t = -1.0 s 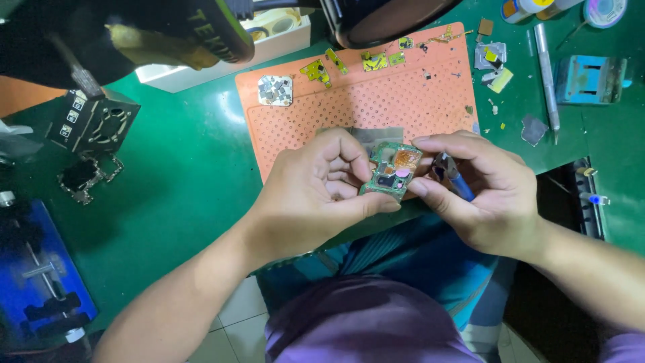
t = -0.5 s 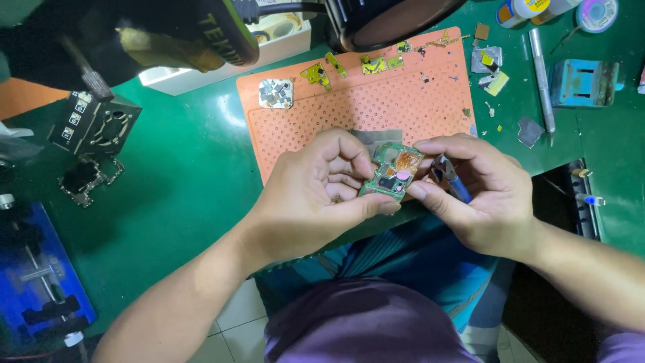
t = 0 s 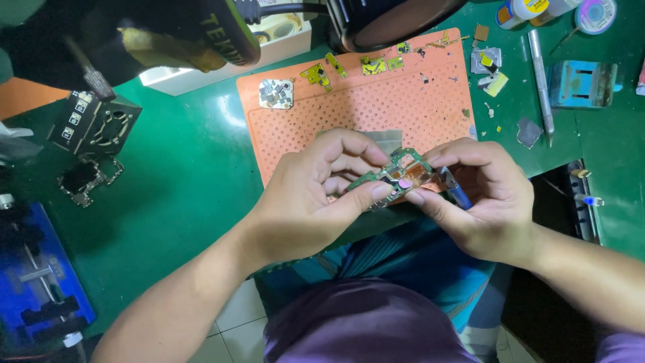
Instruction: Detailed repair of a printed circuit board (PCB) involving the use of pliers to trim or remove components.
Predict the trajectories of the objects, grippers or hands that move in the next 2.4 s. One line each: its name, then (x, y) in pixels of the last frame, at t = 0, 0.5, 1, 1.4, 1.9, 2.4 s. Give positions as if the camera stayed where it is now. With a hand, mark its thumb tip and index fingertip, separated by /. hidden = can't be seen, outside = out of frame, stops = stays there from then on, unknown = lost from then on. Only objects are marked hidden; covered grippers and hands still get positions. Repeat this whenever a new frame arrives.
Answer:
small green circuit board: (393, 179) (393, 182) (381, 187) (369, 183) (357, 171) (359, 173)
blue-handled cutting pliers: (453, 188) (451, 189) (459, 190) (461, 181) (422, 178) (423, 182)
left hand: (387, 190)/(382, 167) (385, 193)/(383, 158) (389, 202)/(383, 131) (373, 181)/(387, 158) (347, 196)/(352, 162) (353, 190)/(359, 164)
right hand: (414, 200)/(439, 163) (413, 200)/(436, 163) (421, 197)/(437, 167) (454, 193)/(444, 157) (428, 190)/(421, 157) (410, 194)/(418, 155)

